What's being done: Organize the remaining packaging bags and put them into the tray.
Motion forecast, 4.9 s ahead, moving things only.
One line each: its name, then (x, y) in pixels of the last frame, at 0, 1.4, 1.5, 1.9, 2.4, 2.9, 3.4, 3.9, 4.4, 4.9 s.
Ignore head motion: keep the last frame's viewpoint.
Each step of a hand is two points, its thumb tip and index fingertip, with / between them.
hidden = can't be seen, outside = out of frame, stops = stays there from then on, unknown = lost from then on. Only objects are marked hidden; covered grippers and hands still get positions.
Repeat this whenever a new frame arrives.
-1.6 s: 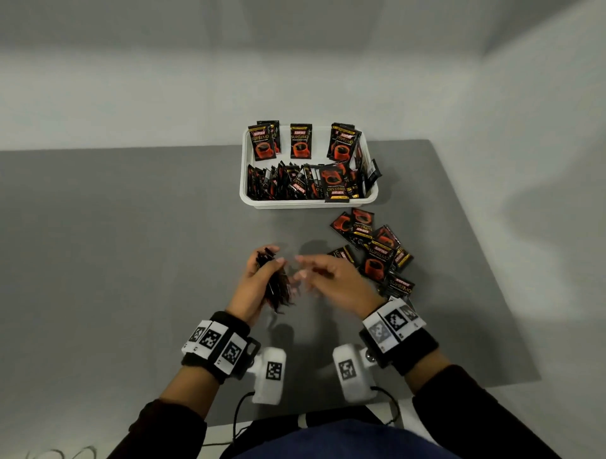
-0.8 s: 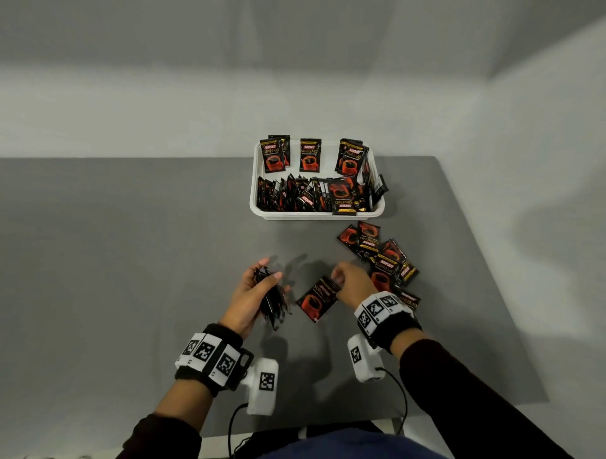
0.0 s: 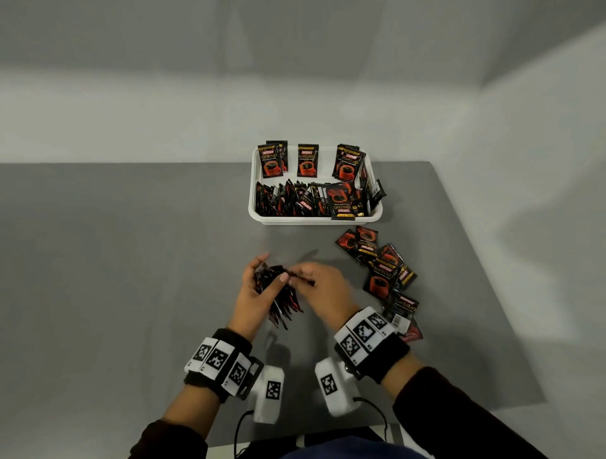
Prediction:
stack of black coffee sachets: (279, 293) (278, 167) (276, 145) (277, 148) (271, 168) stops
bunch of black and red coffee sachets: (360, 244) (360, 244) (360, 244) (360, 244) (360, 244) (360, 244) (368, 251) (345, 286) stops
small bunch of black and red coffee sachets: (388, 270) (388, 270) (388, 270) (388, 270) (388, 270) (388, 270) (386, 271) (401, 281) (424, 276) (425, 279)
left hand: (283, 276)/(271, 254) (276, 174)/(276, 157) (274, 157)/(275, 146) (275, 152)/(277, 152) (260, 156)/(251, 134) (340, 255)/(353, 249) (358, 258)/(371, 245) (345, 288)/(349, 266) (347, 281)/(352, 277) (344, 282)/(340, 260)
right hand: (289, 277)/(282, 267) (286, 175)/(301, 152) (286, 155)/(293, 140) (281, 153)/(277, 151) (301, 158)/(301, 148) (393, 276)/(390, 262) (381, 278)/(382, 258) (401, 279)/(398, 267) (425, 278)/(421, 252) (426, 277)/(423, 257)

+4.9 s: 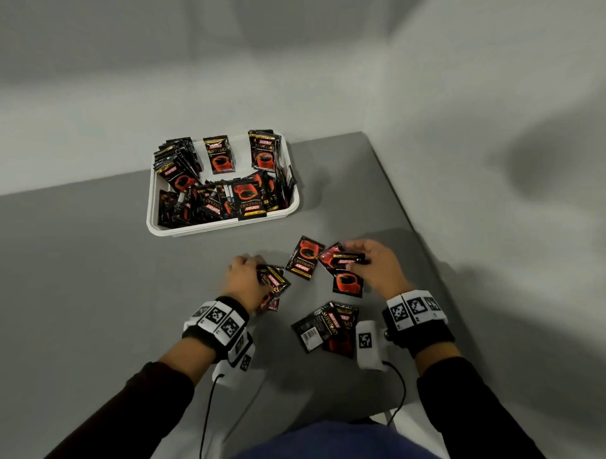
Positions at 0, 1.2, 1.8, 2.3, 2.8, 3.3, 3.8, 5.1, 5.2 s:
bunch of black and red coffee sachets: (273, 284) (299, 275) (271, 271) (254, 285) (239, 288) (224, 282) (243, 297) (181, 307) (180, 290)
small bunch of black and red coffee sachets: (346, 270) (374, 281) (330, 265) hidden hidden hidden hidden hidden hidden
few black coffee sachets with barcode: (324, 327) (324, 327) (324, 327) (324, 327) (302, 304) (246, 277) hidden hidden hidden
left hand: (268, 285)/(263, 261) (296, 275)/(315, 258) (269, 267)/(277, 265) (243, 276)/(263, 268) (231, 290)/(253, 270) (216, 284)/(238, 268) (238, 292)/(266, 288) (175, 322)/(188, 288) (173, 306)/(183, 274)
right hand: (349, 267)/(345, 244) (378, 281)/(379, 274) (333, 258)/(336, 241) (308, 276)/(314, 251) (314, 297)/(304, 293) (280, 292)/(255, 279) (256, 287)/(236, 278) (168, 289)/(178, 257) (168, 289)/(175, 258)

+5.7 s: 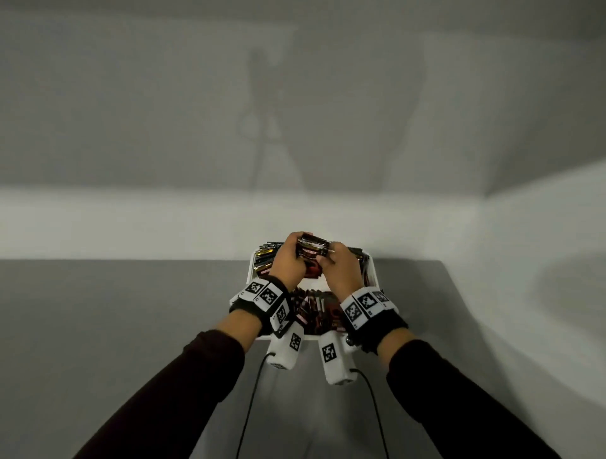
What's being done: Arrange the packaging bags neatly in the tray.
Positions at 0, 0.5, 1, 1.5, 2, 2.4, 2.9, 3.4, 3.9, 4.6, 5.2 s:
bunch of black and red coffee sachets: (312, 252) (311, 262) (310, 267) stops
handful of black coffee sachets: (339, 313) (339, 313) (339, 313) (339, 313) (341, 314) (336, 308) (339, 301) (349, 301) (307, 308) (321, 293) (353, 252)
left hand: (300, 260)/(310, 237) (304, 267)/(304, 250) (296, 269)/(297, 250) (267, 336)/(276, 329) (260, 337)/(273, 335) (258, 340)/(272, 337) (259, 340)/(272, 337) (260, 340)/(272, 336) (268, 280)/(295, 298) (318, 305)/(322, 285) (343, 259)/(341, 248)
right hand: (319, 256)/(319, 251) (318, 270)/(315, 269) (328, 268)/(323, 262) (352, 334)/(348, 324) (330, 344)/(346, 308) (326, 328)/(347, 306) (312, 325)/(334, 311) (346, 315)/(348, 312) (325, 315)/(316, 297) (331, 299)/(333, 272) (360, 249)/(361, 253)

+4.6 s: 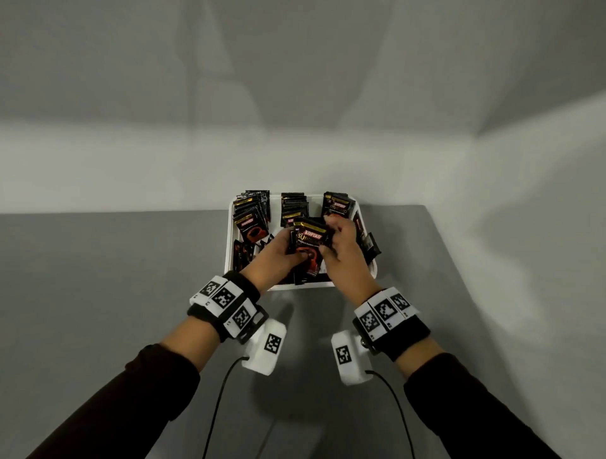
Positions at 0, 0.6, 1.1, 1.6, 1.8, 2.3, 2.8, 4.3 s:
handful of black coffee sachets: (310, 240) (341, 197) (334, 210) (338, 207) (342, 207) (339, 207) (336, 212) (336, 212)
left hand: (307, 252)/(310, 232) (329, 205)/(327, 194) (327, 220)/(314, 207) (328, 219)/(323, 208) (336, 217)/(334, 207) (334, 217)/(334, 221) (326, 223)/(321, 213) (295, 270)/(303, 261)
right hand: (321, 246)/(323, 217) (348, 194)/(349, 198) (360, 189)/(354, 188) (352, 208)/(345, 207) (349, 200)/(339, 205) (350, 179)/(329, 198) (377, 214)/(354, 207) (318, 221)/(316, 214)

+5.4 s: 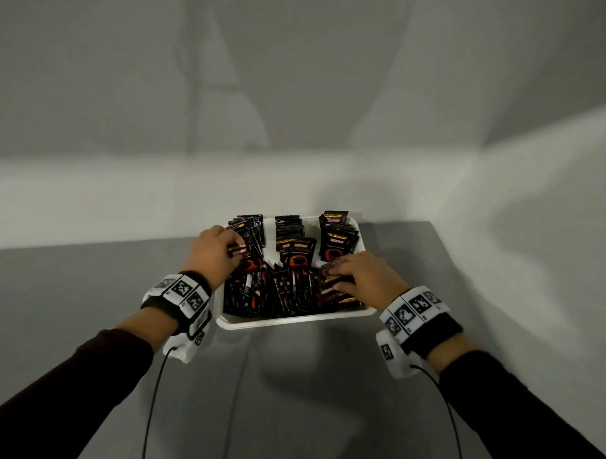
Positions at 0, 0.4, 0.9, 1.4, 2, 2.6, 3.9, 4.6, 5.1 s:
handful of black coffee sachets: (338, 238) (338, 238) (338, 238) (338, 238) (337, 238) (314, 258) (311, 261) (335, 243) (338, 241)
left hand: (239, 257)/(241, 245) (260, 303)/(278, 291) (225, 275)/(245, 258) (233, 288)/(242, 264) (243, 284)/(249, 260) (306, 256)/(308, 245) (302, 275)/(310, 258) (220, 295)/(225, 277) (225, 292)/(230, 276)
right hand: (334, 284)/(326, 271) (339, 229)/(331, 225) (322, 308)/(320, 281) (323, 266)/(322, 264) (340, 221)/(337, 220) (315, 263)/(322, 241) (311, 260)/(310, 236) (338, 245)/(338, 238) (284, 276)/(285, 260)

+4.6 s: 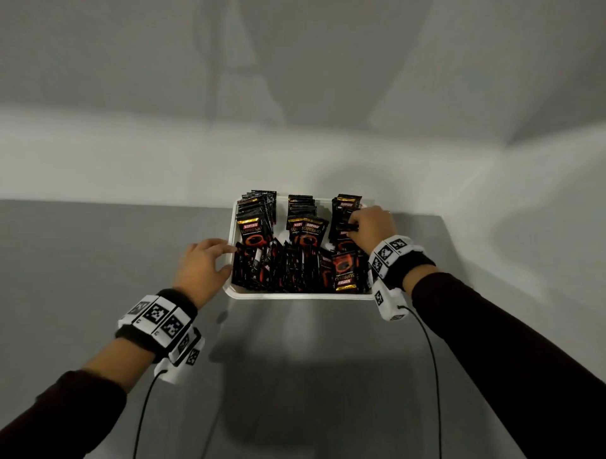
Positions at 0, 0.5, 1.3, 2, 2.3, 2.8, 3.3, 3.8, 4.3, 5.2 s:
small stack of black coffee sachets: (249, 268) (249, 268) (257, 273) (250, 256) (250, 241) (250, 247) (250, 235) stops
bundle of black coffee sachets: (275, 268) (275, 268) (283, 268) (281, 268) (280, 269) (281, 270) (283, 269) (277, 266) (280, 263) (271, 251)
left hand: (229, 265)/(235, 249) (234, 263)/(239, 248) (261, 250)/(253, 244) (248, 243)/(248, 238) (246, 233)/(246, 225) (248, 243)/(248, 213) (292, 262)/(279, 250) (285, 264)/(273, 239) (288, 272)/(274, 241) (273, 268)/(272, 238)
right hand: (348, 230)/(348, 223) (293, 253)/(296, 237) (276, 285)/(279, 276) (271, 274)/(274, 268) (277, 270)/(277, 265) (280, 280)/(277, 261) (297, 279)/(290, 266) (303, 280)/(290, 263) (303, 277)/(301, 278) (281, 265)/(295, 271)

